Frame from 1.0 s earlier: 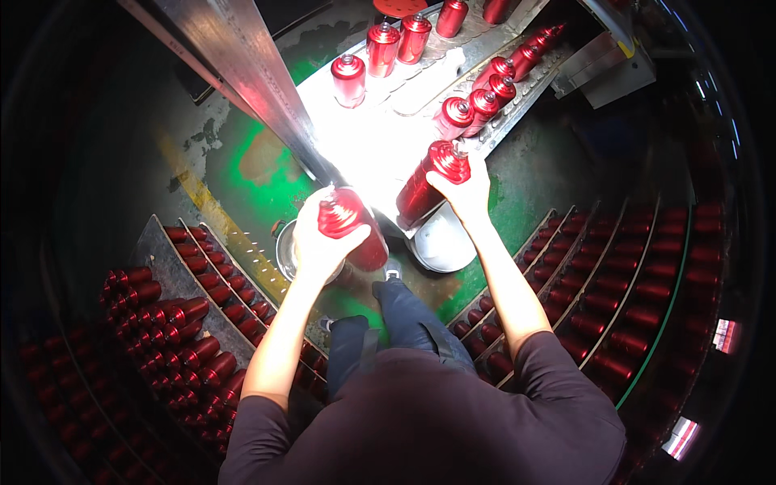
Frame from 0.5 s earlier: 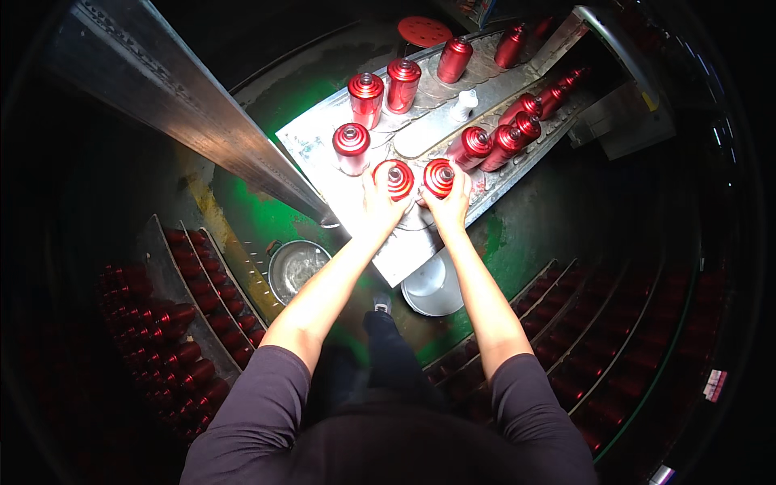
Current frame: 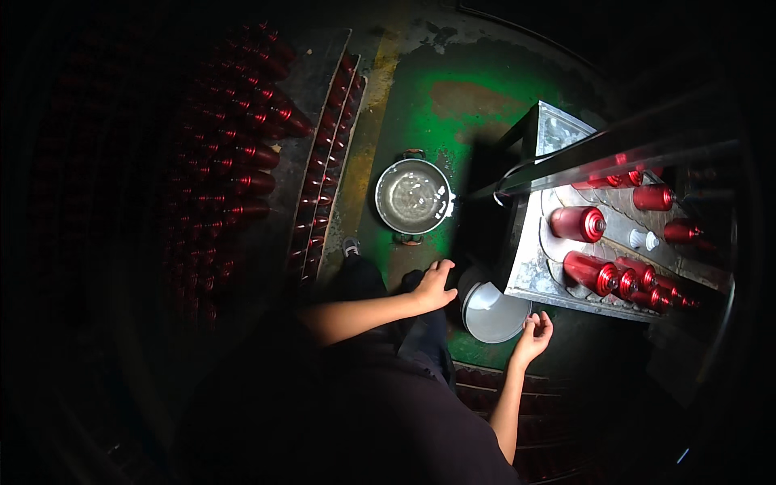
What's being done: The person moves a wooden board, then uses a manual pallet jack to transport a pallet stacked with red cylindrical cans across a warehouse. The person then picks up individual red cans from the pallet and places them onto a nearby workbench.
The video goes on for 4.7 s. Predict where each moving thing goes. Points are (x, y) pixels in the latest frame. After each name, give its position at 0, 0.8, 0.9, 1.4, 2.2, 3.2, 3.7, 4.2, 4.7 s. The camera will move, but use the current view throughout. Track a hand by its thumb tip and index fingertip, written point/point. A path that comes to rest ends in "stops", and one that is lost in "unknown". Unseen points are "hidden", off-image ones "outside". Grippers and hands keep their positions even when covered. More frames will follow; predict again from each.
red cylindrical can: hidden (239, 252) (240, 252) (246, 268) (338, 250) (367, 215) (445, 271) (522, 243) (584, 215)
red cylindrical can: hidden (243, 201) (247, 197) (249, 206) (397, 278) (440, 305) (519, 345) (603, 285) (608, 283)
left hand: (455, 293)/(453, 266) (257, 248)/(229, 259) (253, 246)/(227, 257) (249, 265)/(226, 269) (337, 211)/(354, 219) (388, 230)/(394, 211) (477, 260)/(482, 240) (552, 287)/(567, 245) (624, 279)/(649, 243)
right hand: (529, 318)/(540, 312) (261, 223)/(246, 189) (257, 214)/(248, 179) (254, 221)/(249, 189) (434, 247)/(414, 242) (481, 289)/(465, 283) (544, 352)/(548, 346) (599, 275)/(619, 294) (593, 297)/(614, 312)

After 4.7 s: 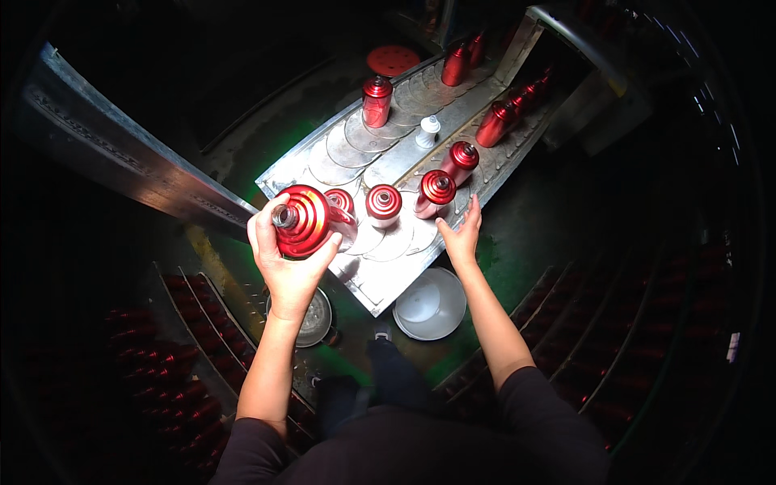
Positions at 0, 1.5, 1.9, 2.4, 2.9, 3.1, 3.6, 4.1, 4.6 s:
red cylindrical can: (309, 222) hidden hidden hidden (475, 165) stops
red cylindrical can: (201, 405) (201, 405) (223, 405) (245, 432) (273, 393) (272, 382) (312, 352) (416, 182) (448, 172)
red cylindrical can: (184, 381) (184, 381) (200, 380) (219, 382) (325, 358) (339, 351) (383, 310) (453, 170) (473, 150)
left hand: (335, 237)/(288, 198) (228, 409)/(214, 434) (213, 409)/(198, 429) (227, 440)/(213, 439) (236, 375)/(252, 371) (248, 361)/(261, 355) (284, 318)/(291, 314) (428, 198)/(412, 164) (456, 236)/(429, 202)
right hand: (438, 220)/(475, 196) (260, 394)/(236, 374) (200, 403)/(168, 386) (205, 404)/(188, 375) (286, 343)/(282, 355) (296, 355)/(292, 351) (408, 269)/(396, 263) (441, 174)/(473, 151) (473, 199)/(498, 179)

